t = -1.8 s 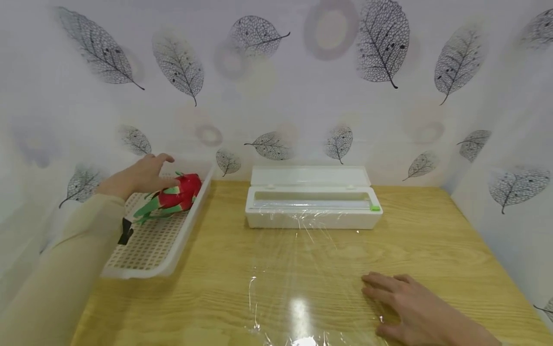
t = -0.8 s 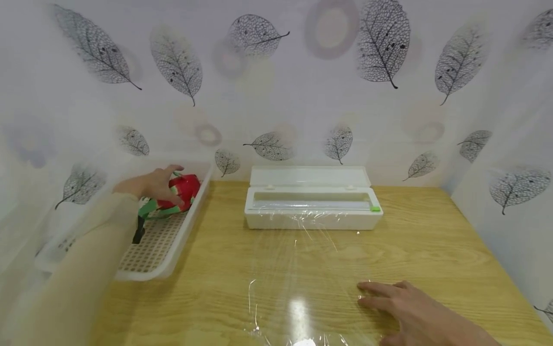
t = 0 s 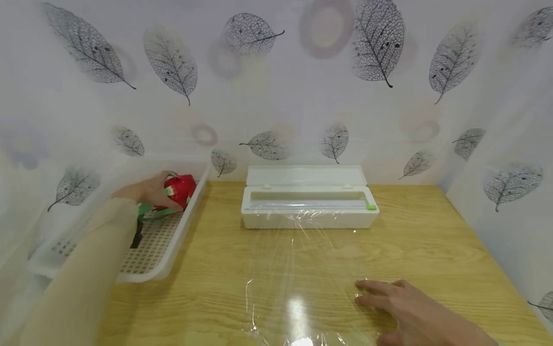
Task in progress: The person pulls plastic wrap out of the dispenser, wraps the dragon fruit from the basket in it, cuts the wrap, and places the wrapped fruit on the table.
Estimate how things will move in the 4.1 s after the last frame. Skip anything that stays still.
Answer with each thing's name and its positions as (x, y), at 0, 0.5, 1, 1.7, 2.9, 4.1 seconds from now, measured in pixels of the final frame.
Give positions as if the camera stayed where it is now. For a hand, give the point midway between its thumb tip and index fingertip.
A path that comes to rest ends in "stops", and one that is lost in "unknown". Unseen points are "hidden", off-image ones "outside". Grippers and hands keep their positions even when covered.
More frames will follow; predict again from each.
red and green dragon fruit: (168, 195) (169, 195) (168, 195) (161, 189) (155, 182) (170, 177)
left hand: (178, 193) (180, 197) (180, 198) (174, 190) (168, 181) (181, 176)

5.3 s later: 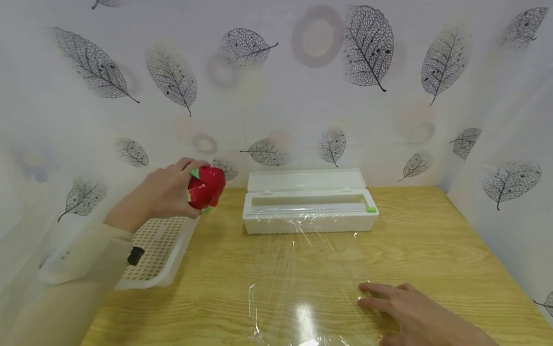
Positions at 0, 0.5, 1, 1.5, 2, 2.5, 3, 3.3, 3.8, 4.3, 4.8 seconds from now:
red and green dragon fruit: (194, 188) (214, 195) (225, 203) (237, 214) (255, 225) (276, 239) (302, 249) (308, 249) (310, 255) (311, 257) (312, 259)
left hand: (205, 188) (223, 194) (234, 204) (246, 216) (265, 227) (287, 243) (313, 251) (319, 252) (322, 256) stops

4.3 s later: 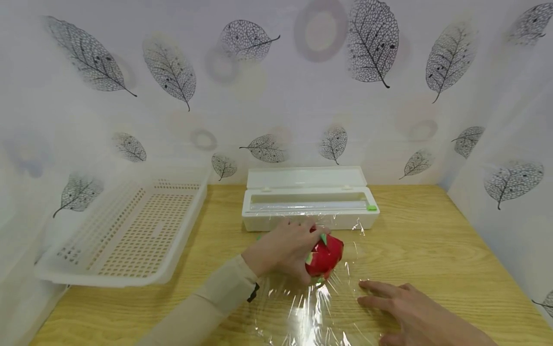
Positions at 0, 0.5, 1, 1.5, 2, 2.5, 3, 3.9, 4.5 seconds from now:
left hand: (322, 255) (324, 257) (323, 260) (323, 260) (258, 225) (258, 233) (253, 244) (244, 264) (265, 340)
right hand: (364, 323) (364, 325) (362, 324) (363, 323) (362, 323) (363, 323) (362, 323) (366, 324) outside

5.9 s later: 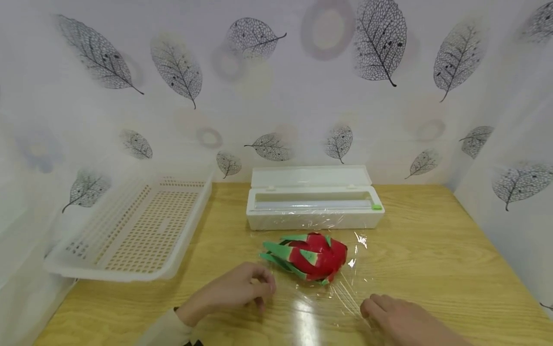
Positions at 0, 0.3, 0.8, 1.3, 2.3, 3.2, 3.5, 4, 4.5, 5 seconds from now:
clear plastic wrap sheet: (315, 280) (317, 274) (318, 267) (319, 261) (317, 251) (321, 253) (321, 252) (322, 252) (320, 248) (318, 246)
left hand: (274, 291) (271, 279) (268, 266) (268, 256) (266, 240) (292, 262) (289, 259) (291, 263) (287, 245) (291, 245)
right hand: (364, 336) (375, 315) (382, 294) (380, 274) (377, 250) (381, 254) (381, 254) (382, 254) (375, 248) (357, 234)

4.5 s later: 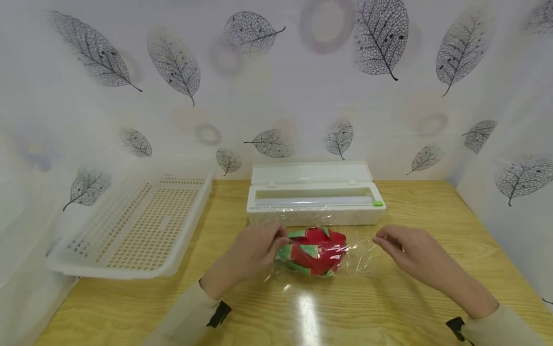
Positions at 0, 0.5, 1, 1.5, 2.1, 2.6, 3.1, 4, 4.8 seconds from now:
left hand: (287, 242) (291, 242) (281, 263) (279, 240) (279, 241) (269, 237) (297, 262) (284, 251) (294, 252)
right hand: (376, 245) (358, 231) (346, 231) (358, 233) (364, 242) (378, 243) (353, 261) (340, 252) (340, 260)

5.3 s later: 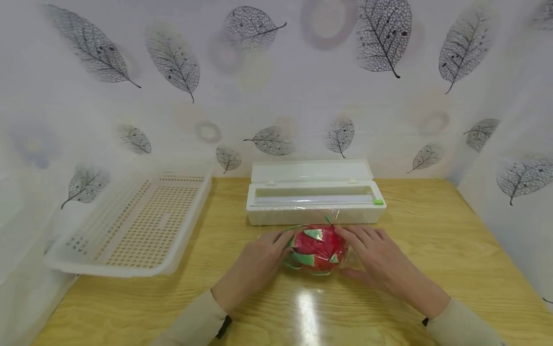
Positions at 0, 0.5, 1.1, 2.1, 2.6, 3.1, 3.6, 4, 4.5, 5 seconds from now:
left hand: (294, 242) (297, 240) (298, 238) (299, 237) (298, 237) (297, 237) (295, 235) (287, 236) (262, 231) (262, 230)
right hand: (339, 252) (334, 249) (333, 247) (336, 247) (336, 251) (335, 252) (331, 250) (334, 250) (363, 246) (368, 246)

